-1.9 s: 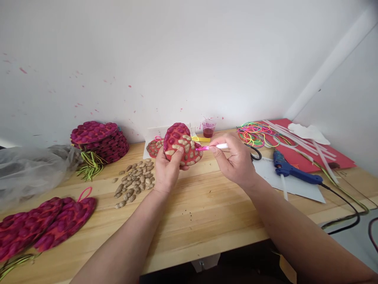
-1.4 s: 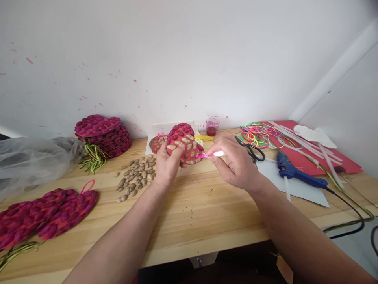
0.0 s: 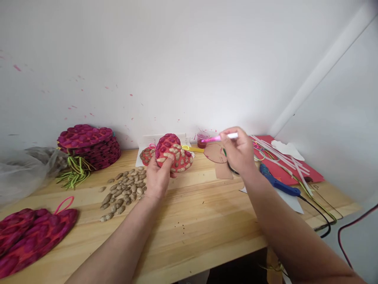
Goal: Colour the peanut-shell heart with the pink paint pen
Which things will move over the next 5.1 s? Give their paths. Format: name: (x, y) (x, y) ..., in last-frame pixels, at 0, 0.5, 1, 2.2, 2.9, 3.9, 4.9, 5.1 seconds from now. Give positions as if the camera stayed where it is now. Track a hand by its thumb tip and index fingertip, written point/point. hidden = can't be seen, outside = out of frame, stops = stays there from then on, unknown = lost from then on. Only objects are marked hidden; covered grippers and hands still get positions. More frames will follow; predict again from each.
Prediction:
pink and white paint pen: (219, 138) (205, 131) (208, 130) (214, 155) (213, 155) (212, 157) (206, 164) (206, 162)
right hand: (219, 134)/(219, 136) (201, 131)/(204, 133) (207, 129)/(207, 130) (215, 153)/(214, 152) (214, 154)/(213, 154) (212, 157)/(211, 158) (206, 164)/(205, 166) (206, 163)/(205, 165)

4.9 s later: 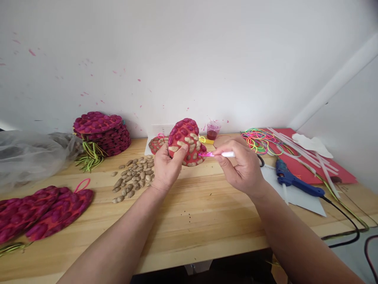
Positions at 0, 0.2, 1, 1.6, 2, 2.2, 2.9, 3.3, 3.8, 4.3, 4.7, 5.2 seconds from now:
pink and white paint pen: (217, 155) (217, 152) (215, 154) (214, 155) (215, 153) (215, 152) (217, 152) (216, 152) (224, 149) (218, 153) (220, 151) (222, 149)
right hand: (217, 154)/(215, 156) (217, 154)/(215, 155) (214, 155)/(213, 157) (214, 155)/(213, 156) (213, 154)/(212, 155) (213, 152)/(214, 152) (214, 150)/(216, 152) (214, 151)/(217, 153) (221, 149)/(222, 150) (217, 153)/(220, 154) (218, 151)/(221, 151) (220, 148)/(223, 150)

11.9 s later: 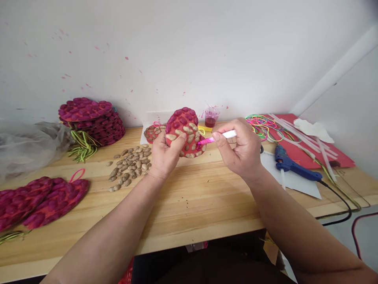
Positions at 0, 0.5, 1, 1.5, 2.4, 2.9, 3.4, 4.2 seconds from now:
pink and white paint pen: (217, 138) (217, 138) (214, 141) (213, 144) (223, 133) stops
right hand: (215, 134)/(218, 139) (215, 135)/(219, 139) (211, 137)/(215, 142) (210, 142)/(212, 145) (224, 127)/(224, 132) (223, 130)/(224, 133) stops

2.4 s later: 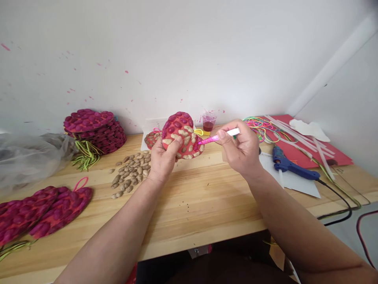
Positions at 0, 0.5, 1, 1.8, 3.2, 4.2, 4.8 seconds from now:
peanut-shell heart, partly painted pink: (182, 136) (182, 136) (181, 138) (181, 138) (172, 133) (179, 138) (180, 139)
pink and white paint pen: (219, 137) (219, 138) (219, 139) (217, 139) (234, 121) (214, 139) (216, 141)
left hand: (182, 137)/(174, 143) (183, 137)/(171, 145) (182, 137)/(171, 145) (181, 137)/(170, 146) (173, 132)/(169, 138) (177, 137)/(171, 144) (178, 138)/(171, 144)
right hand: (219, 132)/(220, 136) (218, 135)/(219, 138) (219, 136)/(220, 138) (217, 136)/(219, 139) (251, 105)/(239, 121) (216, 135)/(215, 136) (217, 136)/(215, 137)

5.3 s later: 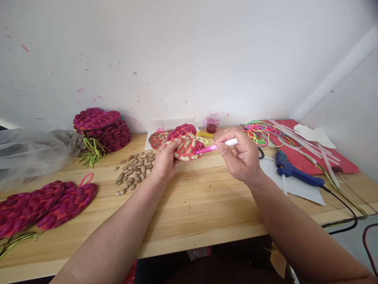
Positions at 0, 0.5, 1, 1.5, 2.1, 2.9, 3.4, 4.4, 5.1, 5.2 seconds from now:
peanut-shell heart, partly painted pink: (185, 143) (188, 144) (191, 148) (189, 145) (188, 144) (186, 140) (184, 136) stops
pink and white paint pen: (217, 147) (221, 145) (220, 148) (218, 147) (223, 142) (222, 143) (221, 140) (219, 142) (220, 141) (222, 140)
right hand: (219, 144)/(217, 146) (223, 141)/(221, 143) (221, 143)/(221, 147) (216, 148)/(216, 150) (224, 139)/(224, 141) (222, 143)/(222, 144) (221, 139)/(223, 142) stops

